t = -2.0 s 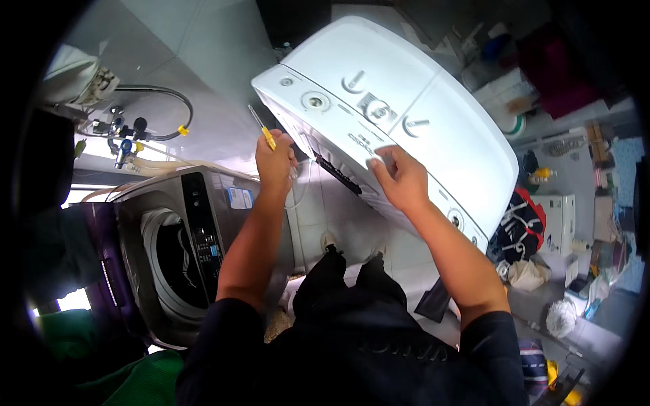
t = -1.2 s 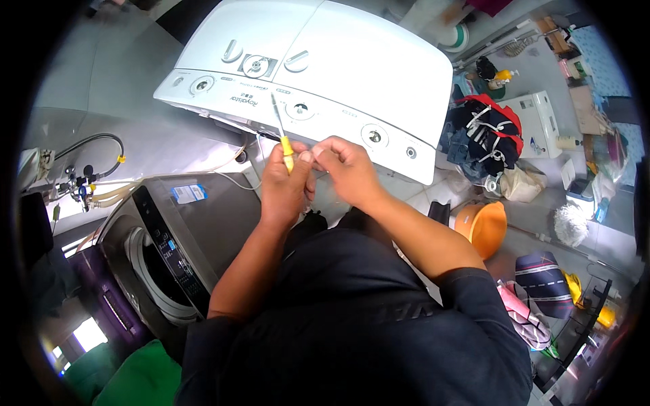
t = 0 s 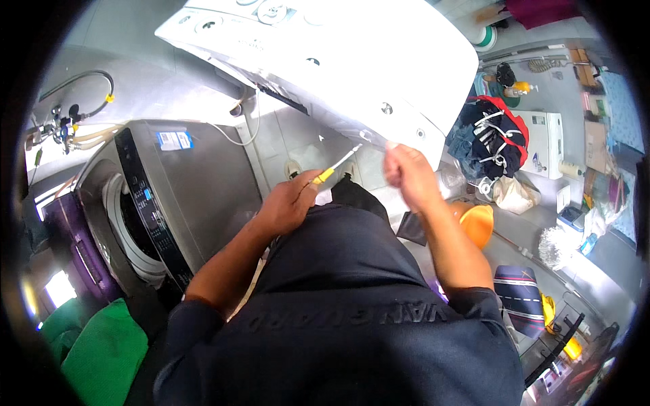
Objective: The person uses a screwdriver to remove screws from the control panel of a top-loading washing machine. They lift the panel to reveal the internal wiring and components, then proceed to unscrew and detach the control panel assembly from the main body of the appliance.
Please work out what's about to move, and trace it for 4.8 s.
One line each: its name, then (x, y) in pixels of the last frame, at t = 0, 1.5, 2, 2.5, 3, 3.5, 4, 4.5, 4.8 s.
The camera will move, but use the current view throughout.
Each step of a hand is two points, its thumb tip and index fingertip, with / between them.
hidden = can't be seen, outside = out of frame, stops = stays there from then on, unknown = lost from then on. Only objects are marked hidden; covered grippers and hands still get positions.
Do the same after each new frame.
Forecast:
yellow-handled screwdriver: (325, 176) (368, 189) (372, 190) (366, 187) (368, 190) (372, 191) (370, 191) (366, 186) (372, 192)
left hand: (315, 188)/(319, 175) (367, 203)/(359, 187) (365, 195)/(369, 202) (365, 195)/(357, 193) (369, 199)/(359, 197) (369, 189)/(373, 207) (363, 187)/(375, 207) (370, 192)/(360, 193) (372, 186)/(383, 196)
right hand: (391, 143)/(396, 168) (415, 104)/(420, 126) (409, 109)/(417, 130) (408, 111)/(416, 131) (408, 112)/(414, 133) (406, 114)/(416, 136) stops

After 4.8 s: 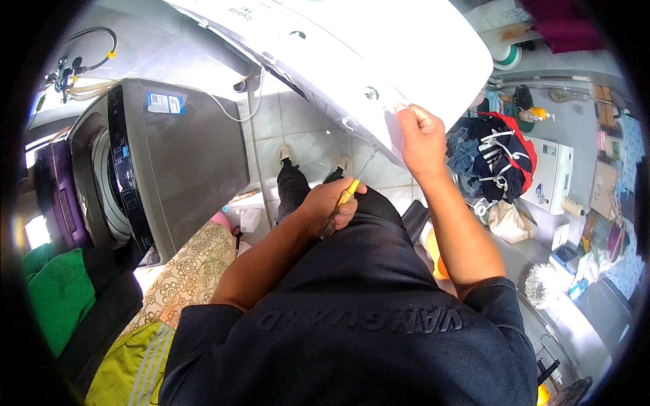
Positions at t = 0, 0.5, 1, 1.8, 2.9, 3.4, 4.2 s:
left hand: (352, 181)/(363, 194) (362, 179)/(355, 188) (358, 180)/(353, 179) (364, 173)/(361, 176) (337, 208)/(332, 189) stops

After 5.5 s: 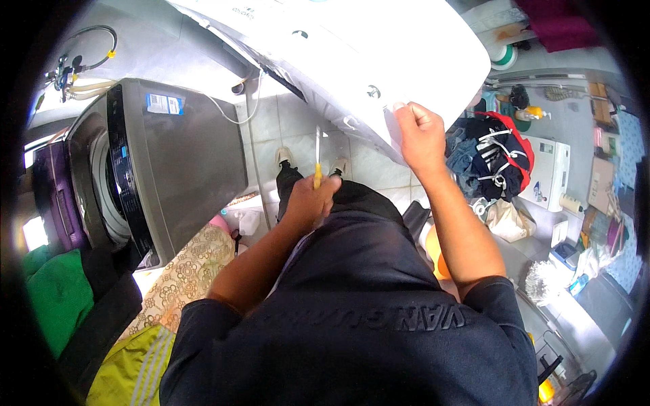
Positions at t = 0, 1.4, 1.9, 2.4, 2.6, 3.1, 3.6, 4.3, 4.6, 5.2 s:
yellow-handled screwdriver: (317, 176) (358, 141) (332, 156) (368, 198) (355, 201) (298, 47) (302, 55) (304, 42) (303, 46) (194, 28)
left hand: (341, 185)/(336, 192) (380, 144)/(379, 146) (355, 167)/(348, 159) (357, 203)/(363, 191) (342, 204)/(355, 195) (294, 61)/(304, 47) (280, 64)/(310, 40) (280, 59)/(307, 35) (284, 60)/(307, 37) (209, 23)/(214, 28)
right hand: (397, 107)/(404, 129) (406, 103)/(413, 128) (405, 127)/(407, 154) (366, 155)/(353, 171) (354, 159)/(342, 169) (358, 179)/(349, 191) (384, 173)/(375, 180) (405, 168)/(413, 149) (409, 170)/(417, 150) (412, 178)/(418, 160)

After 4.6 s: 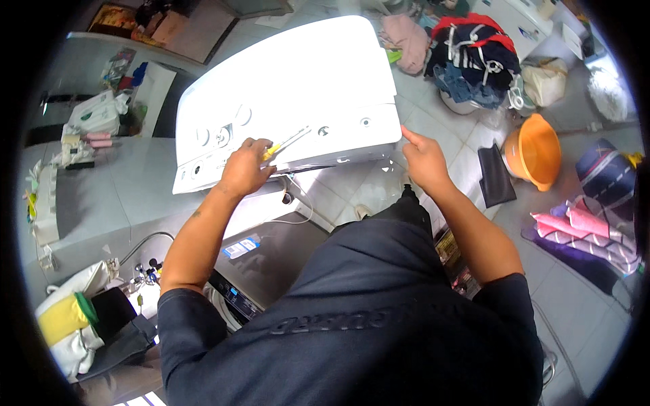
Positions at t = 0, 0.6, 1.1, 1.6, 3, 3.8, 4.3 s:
yellow-handled screwdriver: (272, 151) (214, 193) (224, 194) (223, 195) (220, 187) (217, 188) (215, 188)
left hand: (272, 168)/(268, 144) (218, 184)/(225, 183) (222, 185)/(230, 178) (226, 182)/(229, 180) (213, 170)/(226, 168) (213, 169)/(225, 169) (201, 175)/(214, 173)
right hand: (408, 146)/(401, 127) (419, 148)/(413, 131) (422, 146)/(416, 129) (426, 147)/(419, 129) (425, 148)/(420, 128) (423, 151)/(416, 131) (407, 156)/(400, 140)

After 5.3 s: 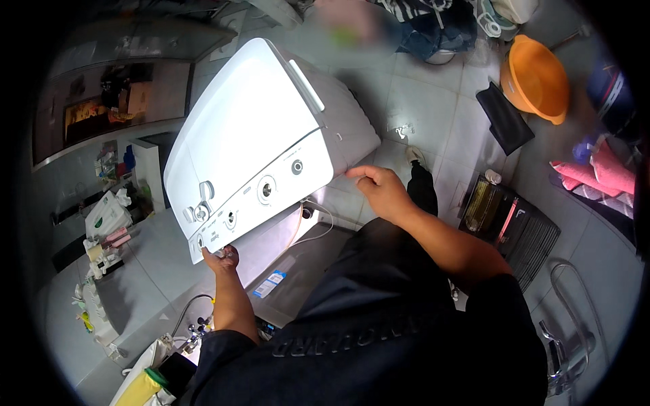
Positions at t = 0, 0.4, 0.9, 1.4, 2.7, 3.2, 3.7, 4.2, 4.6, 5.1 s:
yellow-handled screwdriver: (217, 253) (218, 260) (190, 273) (188, 260) (197, 269) (198, 265) (198, 265) (196, 265) (179, 266) (227, 226)
large white wash tub lid: (254, 117) (254, 117) (254, 117) (260, 121) (265, 116) (211, 138) (178, 172) (185, 205) (192, 186) (245, 133)
white control knob: (206, 190) (206, 190) (206, 190) (206, 190) (206, 190) (206, 190) (206, 190) (206, 190) (206, 190) (221, 214)
left hand: (203, 244)/(213, 236) (207, 256)/(217, 254) (190, 262)/(193, 261) (190, 252)/(191, 250) (200, 257)/(204, 255) (200, 257)/(205, 258) (201, 258)/(205, 256) (197, 259)/(202, 258) (181, 257)/(184, 254) (230, 227)/(222, 217)
right hand: (359, 181)/(351, 176) (369, 162)/(363, 162) (352, 110)/(352, 113) (297, 55)/(306, 64) (243, 17)/(248, 15) (182, 11)/(192, 6) (163, 36)/(183, 16) (161, 57)/(189, 30) (177, 9)/outside (375, 17)/(381, 28)

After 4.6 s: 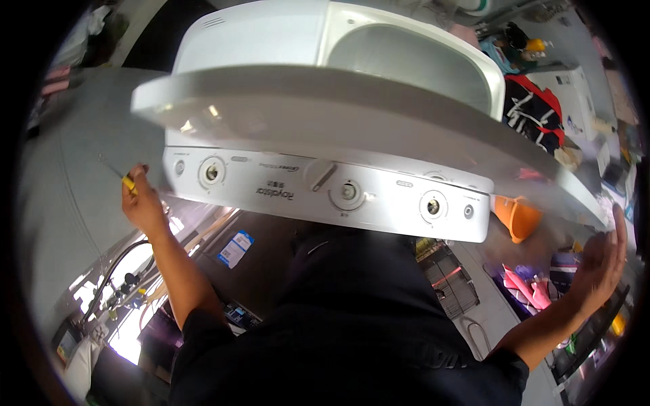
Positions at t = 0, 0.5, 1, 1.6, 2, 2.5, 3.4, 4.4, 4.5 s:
yellow-handled screwdriver: (129, 184) (318, 192) (339, 187) (317, 201) (248, 130) (255, 114) (257, 118) (306, 106) (309, 103)
large white wash tub lid: (371, 122) (426, 115) (437, 115) (442, 119) (453, 118) (364, 195) (361, 230) (479, 125) (480, 124)
white control knob: (322, 177) (317, 177) (331, 175) (305, 192) (251, 134) (278, 111) (287, 111) hidden hidden
left hand: (141, 171)/(143, 165) (325, 198)/(318, 175) (344, 200)/(335, 180) (314, 205)/(310, 192) (253, 142)/(245, 122) (269, 133)/(267, 111) (276, 131)/(276, 112) (305, 127)/(304, 104) (305, 125)/(306, 101)
right hand: (612, 232)/(613, 207) (570, 216)/(566, 218) (532, 206)/(526, 198) (512, 206)/(507, 199) (515, 211)/(510, 204) (493, 218)/(484, 214) (480, 229)/(478, 228) (515, 208)/(500, 209) (515, 208)/(500, 210)

